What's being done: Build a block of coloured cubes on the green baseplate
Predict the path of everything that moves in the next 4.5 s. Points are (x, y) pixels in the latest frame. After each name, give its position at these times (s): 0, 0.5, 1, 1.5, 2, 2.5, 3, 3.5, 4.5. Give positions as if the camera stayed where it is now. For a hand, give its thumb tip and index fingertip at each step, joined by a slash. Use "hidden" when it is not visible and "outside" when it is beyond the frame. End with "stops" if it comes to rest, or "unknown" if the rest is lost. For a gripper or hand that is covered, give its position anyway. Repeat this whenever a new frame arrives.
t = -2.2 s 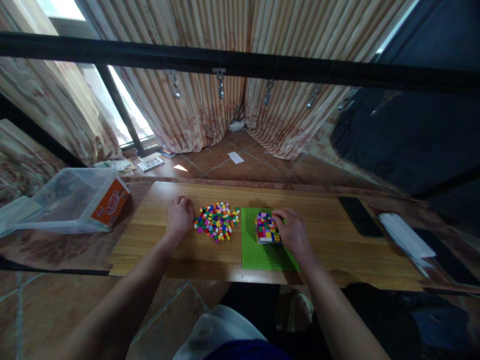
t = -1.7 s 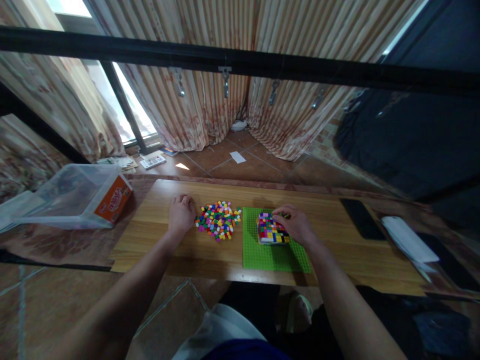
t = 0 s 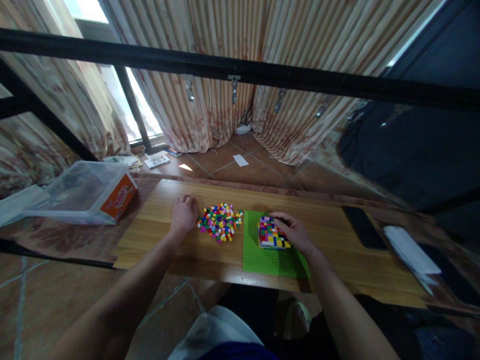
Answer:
small dark cube: hidden hidden hidden hidden hidden hidden hidden (235, 226) (280, 220)
right hand: (273, 220)/(269, 217) (272, 221)/(267, 220) (273, 220)/(268, 215) (266, 221)/(262, 220) (266, 223)/(262, 220) (273, 221)/(269, 218) (244, 225)/(239, 225) (238, 229)/(232, 232) (283, 219)/(279, 219)

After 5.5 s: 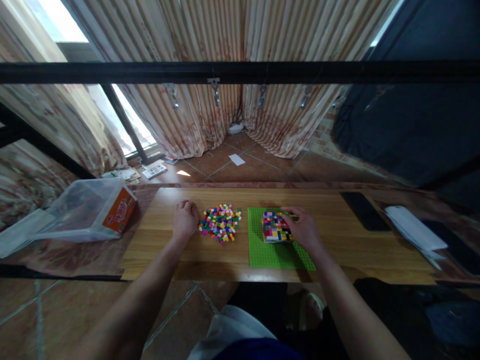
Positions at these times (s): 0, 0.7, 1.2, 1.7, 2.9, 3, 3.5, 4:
small white cube: hidden (228, 221) (241, 219) (290, 211) (280, 214) (280, 215) (284, 214) hidden
right hand: (284, 214)/(280, 211) (230, 223)/(228, 224) (244, 223)/(238, 223) (291, 212)/(286, 212) (282, 215)/(279, 212) (282, 215)/(279, 213) (285, 215)/(281, 210) (249, 236)/(242, 236)

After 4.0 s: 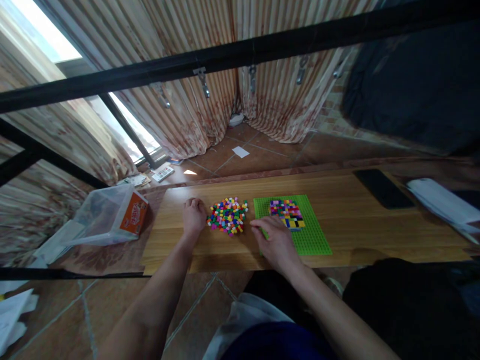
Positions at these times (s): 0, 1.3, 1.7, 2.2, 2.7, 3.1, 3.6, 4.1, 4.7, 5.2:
small yellow cube: hidden (301, 200) (292, 201) (291, 202) (292, 200) hidden hidden hidden hidden hidden
right hand: (255, 227)/(249, 227) (301, 202)/(298, 199) (292, 201)/(291, 199) (290, 201)/(290, 200) (293, 202)/(292, 197) (283, 200)/(277, 200) (278, 203)/(274, 204) (277, 202)/(274, 207) (274, 202)/(270, 206) (276, 204)/(273, 196)

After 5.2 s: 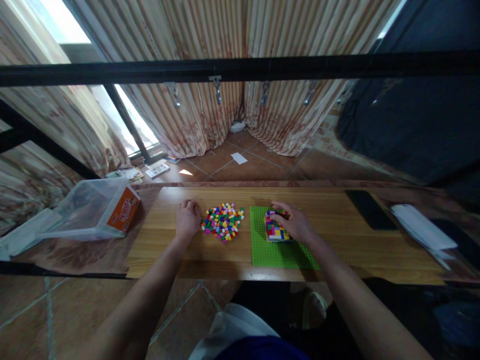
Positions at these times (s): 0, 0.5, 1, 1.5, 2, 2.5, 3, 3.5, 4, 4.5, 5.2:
small coloured cube: hidden hidden (228, 241) (230, 242) (252, 234) (294, 211) (292, 212) (290, 212) (290, 212) hidden hidden
right hand: (272, 214)/(270, 206) (241, 245)/(236, 245) (231, 241)/(228, 243) (233, 248)/(232, 249) (255, 234)/(249, 236) (295, 211)/(291, 213) (292, 211)/(288, 212) (290, 213)/(289, 212) (290, 214)/(289, 212) (282, 213)/(278, 212) (238, 232)/(231, 234)

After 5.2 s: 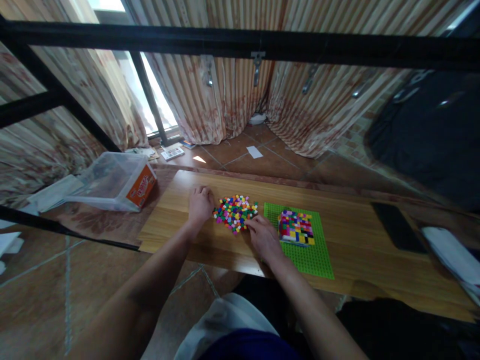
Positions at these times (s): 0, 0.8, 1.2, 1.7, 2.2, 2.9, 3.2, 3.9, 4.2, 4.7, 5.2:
pale pink cube: hidden hidden hidden (249, 224) (256, 224) (298, 226) (326, 227) (331, 216) (321, 215) (311, 214) (310, 213)
right hand: (249, 225)/(242, 226) (254, 225)/(246, 226) (254, 231)/(248, 231) (254, 230)/(247, 225) (258, 228)/(252, 224) (300, 228)/(300, 224) (329, 228)/(326, 225) (331, 217)/(323, 215) (323, 217)/(318, 214) (313, 217)/(311, 214) (312, 216)/(310, 209)

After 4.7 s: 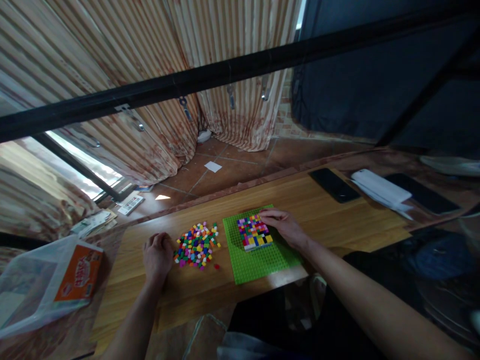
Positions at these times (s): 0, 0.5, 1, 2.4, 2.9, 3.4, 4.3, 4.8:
small red cube: (217, 266) (217, 266) (217, 266) (217, 267) (265, 227) (260, 222) stops
right hand: (261, 219)/(260, 216) (260, 218)/(259, 211) (260, 218)/(258, 213) (218, 270)/(216, 276) (265, 225)/(266, 224) (260, 221)/(260, 219) (258, 221)/(259, 216) (267, 221)/(267, 216)

